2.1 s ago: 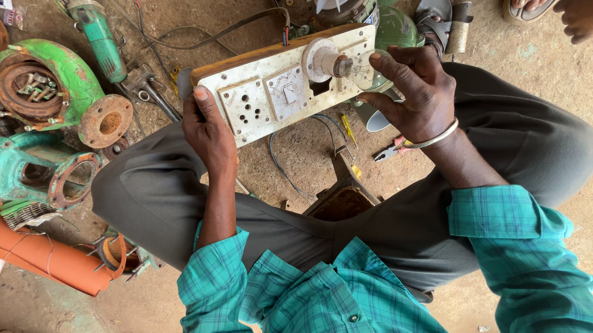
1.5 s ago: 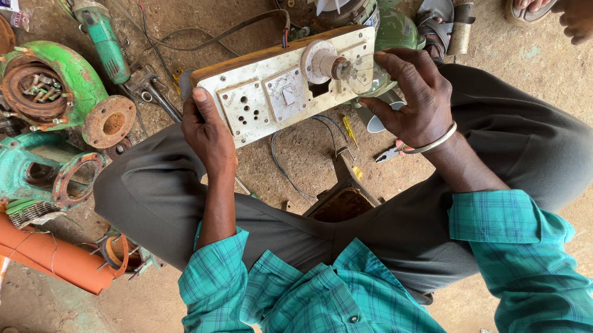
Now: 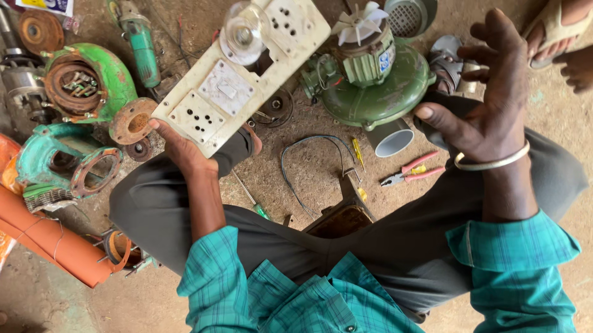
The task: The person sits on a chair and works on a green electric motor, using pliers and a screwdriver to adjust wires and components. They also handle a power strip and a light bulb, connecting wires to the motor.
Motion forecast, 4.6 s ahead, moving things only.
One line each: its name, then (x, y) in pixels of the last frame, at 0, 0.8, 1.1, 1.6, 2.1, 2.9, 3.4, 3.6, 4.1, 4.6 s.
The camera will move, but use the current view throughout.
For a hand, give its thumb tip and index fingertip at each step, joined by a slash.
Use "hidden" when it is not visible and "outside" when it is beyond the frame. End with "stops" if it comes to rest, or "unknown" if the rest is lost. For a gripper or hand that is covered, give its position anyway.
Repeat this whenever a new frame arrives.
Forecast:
cream power strip board with sockets: (239, 76) (258, 29) (257, 36) (270, 39) (276, 30) stops
clear light bulb: (244, 32) (277, 26) (285, 33) (283, 37) hidden hidden outside stops
pair of blue-grey and black test wires: (301, 141) (301, 141) (301, 141) (301, 141) (313, 140) (268, 118) (265, 142) (308, 141) (331, 132) (309, 152)
left hand: (155, 123)/(177, 110) (204, 77)/(220, 79) (213, 82)/(229, 86) (237, 82)/(244, 90) (298, 147)/(286, 147) (272, 125)/(266, 125) (245, 121)/(243, 121) (275, 127)/(267, 122) (254, 93)/(264, 96) (235, 108)/(242, 101)
right hand: (418, 117)/(498, 26) (452, 93)/(494, 56) (442, 91)/(484, 57) (417, 79)/(458, 46) (403, 93)/(434, 64) (375, 121)/(382, 103) (333, 164)/(324, 147) (367, 104)/(352, 101) (410, 83)/(394, 76) (411, 51)/(407, 52)

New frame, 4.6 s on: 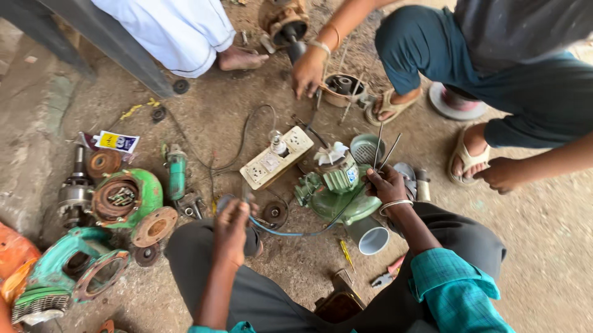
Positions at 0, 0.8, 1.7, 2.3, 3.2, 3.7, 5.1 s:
pair of blue-grey and black test wires: (301, 234) (295, 235) (314, 227) (318, 219) (276, 165) (287, 143) (298, 162)
left hand: (246, 203)/(252, 199) (257, 234)/(263, 225) (257, 242)/(263, 239) (251, 240)/(256, 233) (247, 193)/(245, 197) (296, 178)/(293, 179) (282, 187)/(279, 189)
right hand: (371, 170)/(369, 171) (358, 163)/(353, 164) (369, 158)/(365, 163) (379, 154)/(373, 159) (359, 163)/(362, 159) (327, 197)/(329, 195) (324, 183)/(324, 180)

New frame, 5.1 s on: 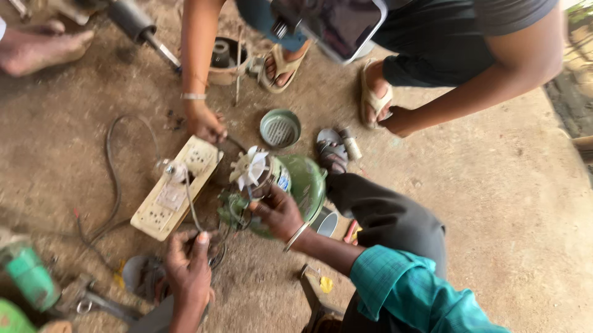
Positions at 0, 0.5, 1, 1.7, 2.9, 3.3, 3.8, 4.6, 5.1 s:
pair of blue-grey and black test wires: (222, 236) (225, 214) (202, 206) (213, 228) (219, 227) (219, 227) (219, 224) (220, 224) (223, 236)
left hand: (205, 234)/(202, 235) (209, 229)/(205, 231) (163, 197)/(161, 199) (163, 208)/(160, 209) (169, 209)/(165, 213) (169, 210)/(165, 212) (167, 212)/(163, 215) (172, 213)/(168, 214) (173, 214)/(170, 214)
right hand: (255, 204)/(253, 197) (270, 191)/(270, 190) (252, 155)/(252, 152) (249, 172)/(248, 169) (252, 177)/(251, 173) (251, 180)/(251, 175) (248, 186)/(248, 181) stops

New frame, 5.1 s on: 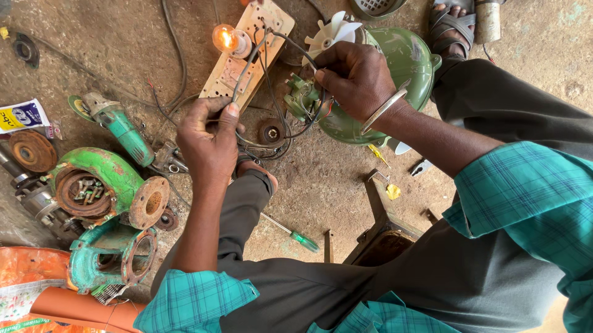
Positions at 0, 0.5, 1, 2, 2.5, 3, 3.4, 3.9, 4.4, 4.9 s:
pair of blue-grey and black test wires: (289, 136) (290, 143) (290, 143) (287, 142) (292, 140) (290, 143) (291, 143) (291, 138) (300, 150) (314, 159)
left hand: (234, 104)/(231, 103) (240, 111)/(237, 111) (246, 111)/(244, 111) (239, 117)/(237, 113) (235, 113)/(231, 115) (234, 107)/(231, 108) (237, 108)/(233, 109) (251, 112)/(248, 108) (260, 117)/(255, 112) (284, 130)/(280, 130)
right hand: (322, 72)/(320, 65) (334, 87)/(333, 83) (329, 87)/(330, 83) (317, 95)/(319, 91) (321, 86)/(323, 81) (320, 96)/(323, 92) (324, 95)/(326, 89) (321, 95)/(324, 89) (341, 120)/(341, 115) (356, 140)/(358, 138)

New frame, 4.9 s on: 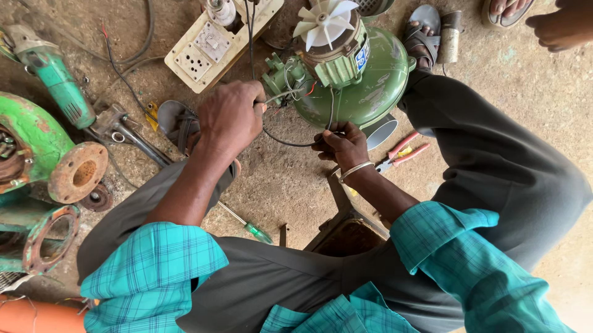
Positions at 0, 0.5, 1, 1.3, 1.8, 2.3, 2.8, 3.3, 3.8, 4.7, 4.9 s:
pair of blue-grey and black test wires: (285, 142) (282, 146) (281, 147) (281, 146) (276, 153) (279, 153) (286, 148) stops
left hand: (260, 104)/(257, 103) (260, 111)/(258, 110) (263, 113)/(260, 110) (266, 113)/(261, 110) (267, 114)/(263, 112) (258, 109)/(265, 110) (271, 111)/(268, 109) (275, 111)/(270, 107) (276, 111)/(271, 110) (276, 115)/(270, 113) (270, 109)/(263, 108)

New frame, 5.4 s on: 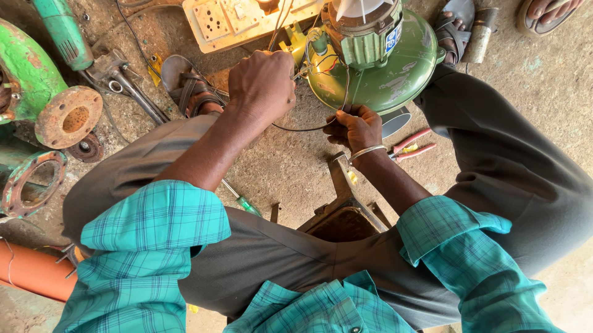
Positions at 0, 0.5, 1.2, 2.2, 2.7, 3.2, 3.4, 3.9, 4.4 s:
right hand: (340, 111)/(339, 111) (341, 111)/(340, 111) (340, 109)/(339, 110) (333, 116)/(333, 116) (326, 116)/(325, 118) stops

